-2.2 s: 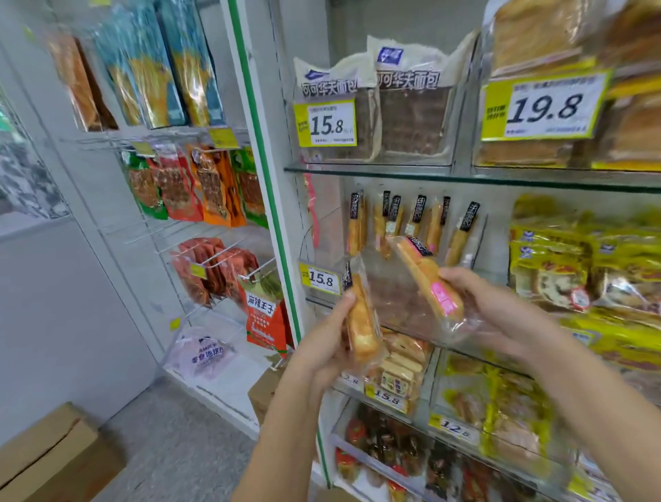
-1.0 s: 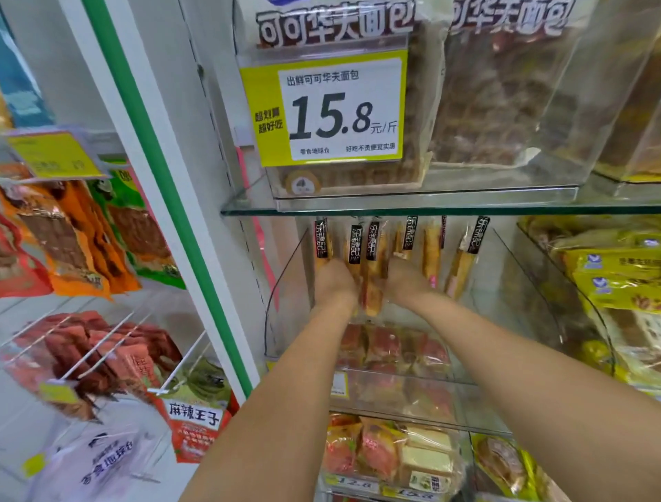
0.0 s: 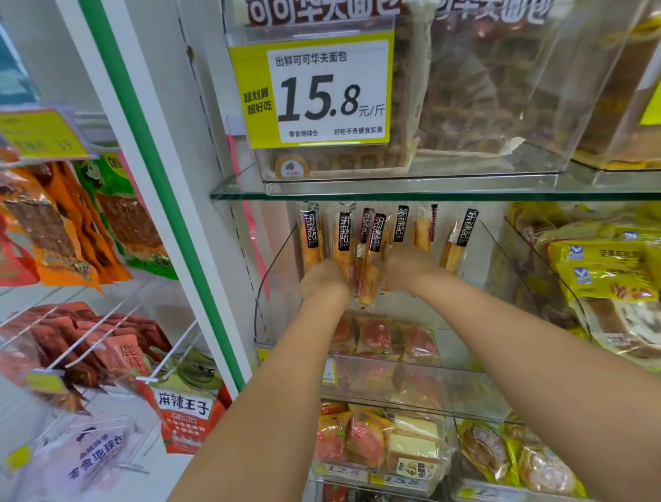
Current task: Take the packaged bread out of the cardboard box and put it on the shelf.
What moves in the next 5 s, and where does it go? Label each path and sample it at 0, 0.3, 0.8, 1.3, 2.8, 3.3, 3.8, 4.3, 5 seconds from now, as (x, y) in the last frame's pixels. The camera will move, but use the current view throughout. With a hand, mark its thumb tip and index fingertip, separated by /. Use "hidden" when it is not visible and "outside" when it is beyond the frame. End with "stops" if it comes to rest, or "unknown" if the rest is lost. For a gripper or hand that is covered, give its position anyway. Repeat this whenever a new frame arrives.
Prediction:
packaged bread stick: (372, 259) (361, 243) stops
packaged bread stick: hidden hidden hidden hidden outside outside outside (434, 459) (416, 270)
packaged bread stick: hidden hidden hidden hidden outside outside outside outside (478, 270)
left hand: (339, 284)/(331, 283) (356, 288)/(350, 290) outside outside outside outside outside (469, 445)/(429, 409) (424, 288)/(413, 273)
right hand: (368, 253)/(388, 271) (384, 254)/(399, 279) outside outside outside outside outside (639, 490)/(575, 438) (455, 290)/(469, 272)

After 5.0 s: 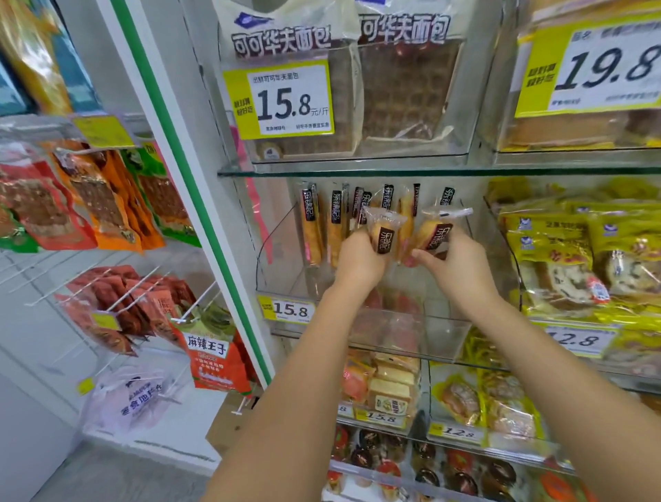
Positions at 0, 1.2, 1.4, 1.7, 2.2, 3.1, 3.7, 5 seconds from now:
packaged bread stick: (434, 236) (413, 231) stops
left hand: (389, 251)/(383, 239) (380, 238)/(373, 230) (381, 239)/(369, 234) (381, 239)/(372, 233) (345, 439)/(340, 457) outside outside outside
right hand: (412, 252)/(427, 238) (417, 245)/(415, 254) (412, 245)/(415, 252) (403, 228)/(422, 241) (371, 394)/(398, 420) outside outside outside

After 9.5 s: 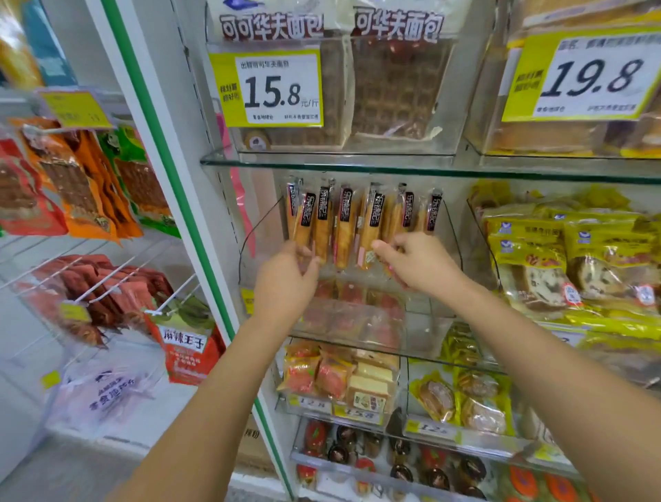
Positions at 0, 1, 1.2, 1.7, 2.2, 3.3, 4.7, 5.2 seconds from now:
packaged bread stick: hidden outside outside outside outside outside (321, 234) (322, 227)
packaged bread stick: hidden hidden hidden hidden outside outside (363, 242) (340, 240)
left hand: (315, 255)/(309, 256) outside outside outside outside outside (324, 244)/(319, 229) (308, 234)/(307, 238)
right hand: (373, 239)/(387, 267) outside outside outside outside outside (353, 251)/(367, 230) (337, 239)/(342, 243)

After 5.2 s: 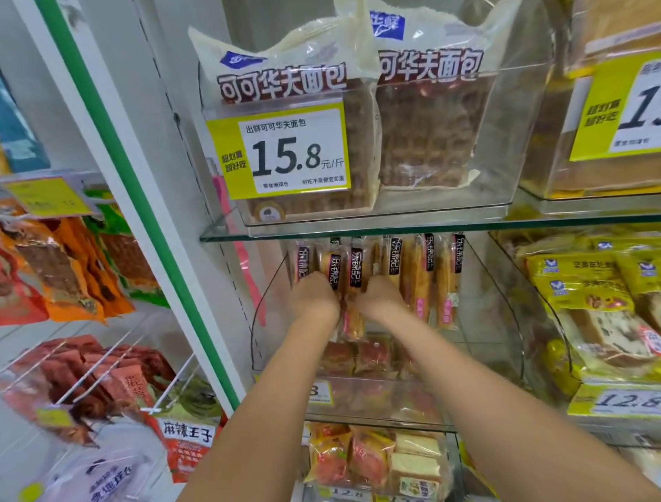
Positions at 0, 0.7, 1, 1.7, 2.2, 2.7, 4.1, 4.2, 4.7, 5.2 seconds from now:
packaged bread stick: (330, 274) (321, 273) (320, 286) stops
packaged bread stick: (354, 290) (350, 288) (345, 274) stops
left hand: (323, 291)/(321, 295) (323, 294)/(320, 313) (316, 307)/(313, 313) outside outside outside outside outside outside outside
right hand: (356, 294)/(361, 297) (344, 287)/(366, 290) (348, 283)/(371, 289) outside outside outside outside outside outside outside

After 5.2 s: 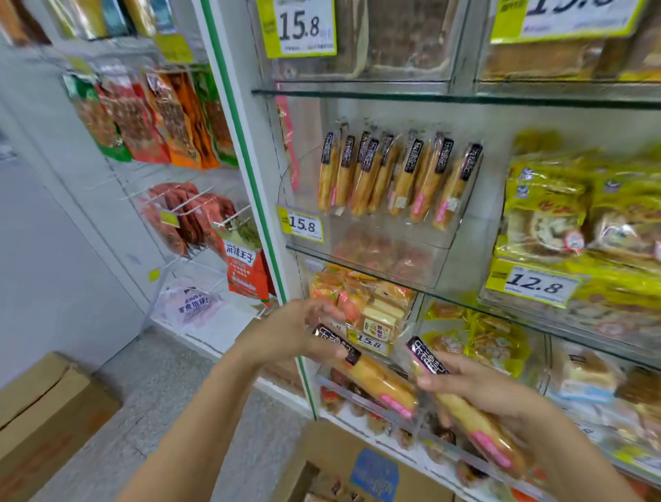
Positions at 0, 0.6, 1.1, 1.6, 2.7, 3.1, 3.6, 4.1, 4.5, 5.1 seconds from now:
packaged bread stick: (367, 373) (341, 188) (353, 174) (383, 185) (390, 174) (387, 180) (387, 180) hidden hidden hidden
packaged bread stick: (465, 409) (433, 233) (424, 170) (404, 188) (407, 185) (411, 186) (411, 186) hidden hidden hidden
left hand: (349, 354)/(348, 322) (318, 158)/(324, 158) (351, 145)/(346, 140) (386, 161)/(380, 152) (376, 183)/(380, 175) (372, 179)/(370, 167) (325, 371)/(318, 379) outside outside outside
right hand: (407, 384)/(417, 384) (406, 178)/(403, 189) (442, 117)/(443, 142) (400, 161)/(430, 158) (408, 174)/(416, 168) (410, 170)/(422, 163) (351, 347)/(364, 364) outside outside outside

